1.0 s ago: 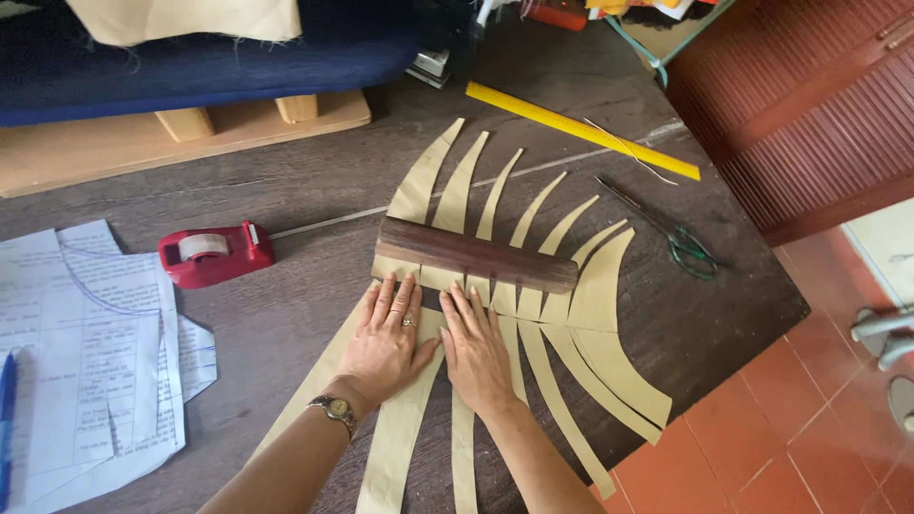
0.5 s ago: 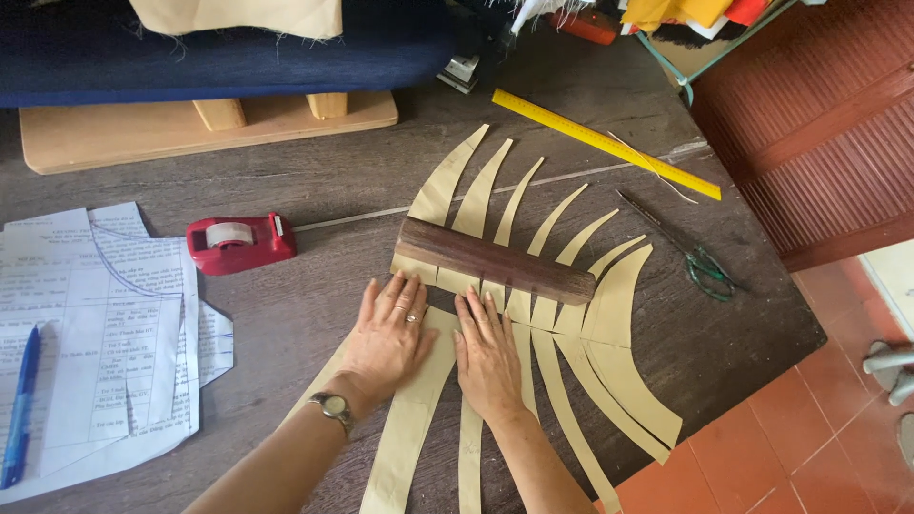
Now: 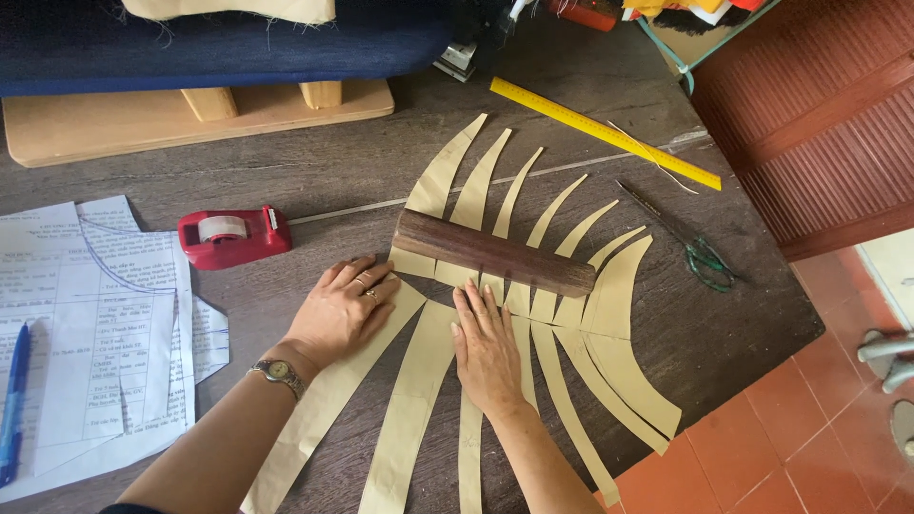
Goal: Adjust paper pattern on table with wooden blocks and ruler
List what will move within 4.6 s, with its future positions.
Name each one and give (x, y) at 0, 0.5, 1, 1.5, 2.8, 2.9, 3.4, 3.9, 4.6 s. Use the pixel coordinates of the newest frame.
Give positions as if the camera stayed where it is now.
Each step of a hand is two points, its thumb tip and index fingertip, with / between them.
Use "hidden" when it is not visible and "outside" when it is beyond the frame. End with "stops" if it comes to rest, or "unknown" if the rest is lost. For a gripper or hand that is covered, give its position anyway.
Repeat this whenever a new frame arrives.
dark brown wooden block: (494, 253) (494, 253) (494, 253) (489, 247) (483, 259) (484, 257) (481, 259) stops
left hand: (390, 309)/(396, 285) (391, 306)/(395, 286) (388, 308)/(394, 284) (386, 306)/(395, 282) (441, 322)/(435, 283) stops
right hand: (455, 327)/(454, 290) (455, 325)/(455, 288) (456, 320)/(460, 285) (515, 281)/(529, 244) (503, 283)/(511, 244) (504, 285)/(512, 244) (499, 283)/(513, 247) (493, 283)/(509, 244) (492, 283)/(510, 244)

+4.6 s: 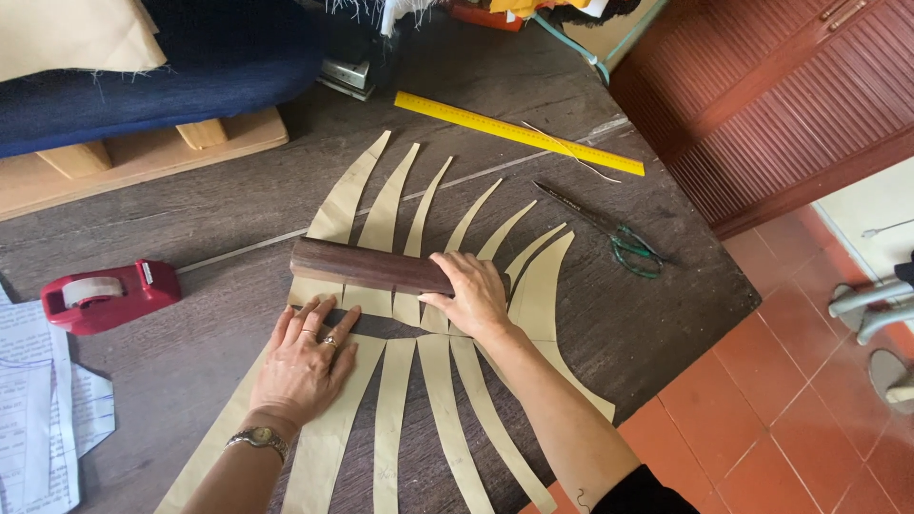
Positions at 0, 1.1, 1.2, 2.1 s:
dark brown wooden block: (398, 273) (452, 273) (462, 275) (600, 279)
right hand: (419, 297)/(433, 256) (471, 300)/(481, 262) (480, 303)/(495, 266) (608, 324)/(635, 307)

